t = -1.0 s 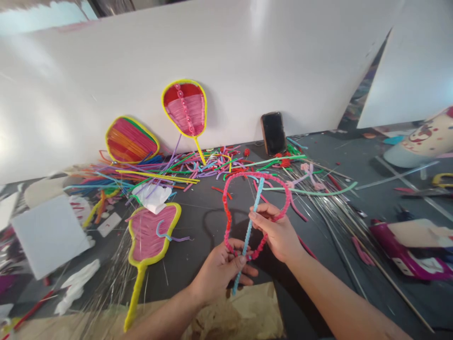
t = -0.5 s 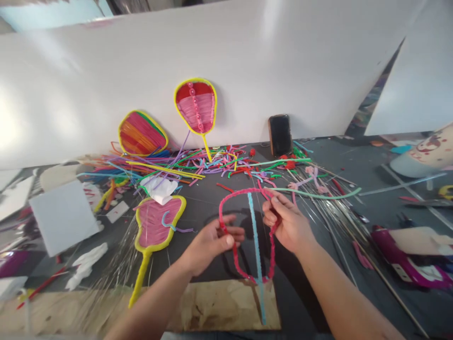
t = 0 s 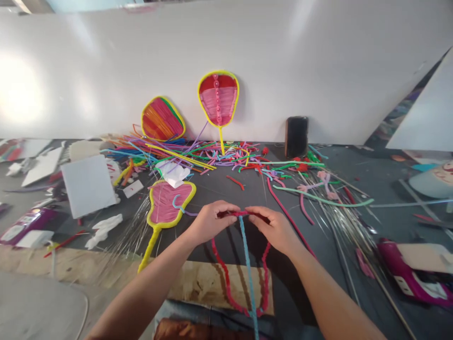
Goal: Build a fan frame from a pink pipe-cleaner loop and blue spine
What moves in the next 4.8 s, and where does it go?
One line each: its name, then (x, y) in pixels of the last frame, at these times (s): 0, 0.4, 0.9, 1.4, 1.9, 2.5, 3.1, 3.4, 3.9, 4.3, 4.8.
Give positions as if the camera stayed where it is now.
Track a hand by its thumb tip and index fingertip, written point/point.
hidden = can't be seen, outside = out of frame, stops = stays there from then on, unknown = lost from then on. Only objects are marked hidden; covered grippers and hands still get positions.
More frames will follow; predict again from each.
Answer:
pink pipe-cleaner fan frame with blue spine: (247, 259) (247, 262) (242, 248) (239, 242) (239, 241) (240, 236) (229, 180) (239, 183) (244, 186) stops
left hand: (236, 216)/(241, 212) (231, 217)/(241, 219) (230, 205)/(238, 204) (241, 249)/(250, 232) (237, 251)/(249, 233) (197, 257)/(203, 251) (233, 221)/(235, 226) (238, 216)/(234, 221) (238, 216)/(235, 216) stops
right hand: (251, 216)/(244, 211) (253, 218)/(243, 219) (262, 204)/(255, 200) (271, 203)/(263, 197) (268, 205)/(263, 198) (250, 291)/(252, 304) (236, 235)/(239, 245) (272, 191)/(264, 188) (272, 193)/(272, 188) (265, 200)/(253, 197) (265, 197)/(255, 195)

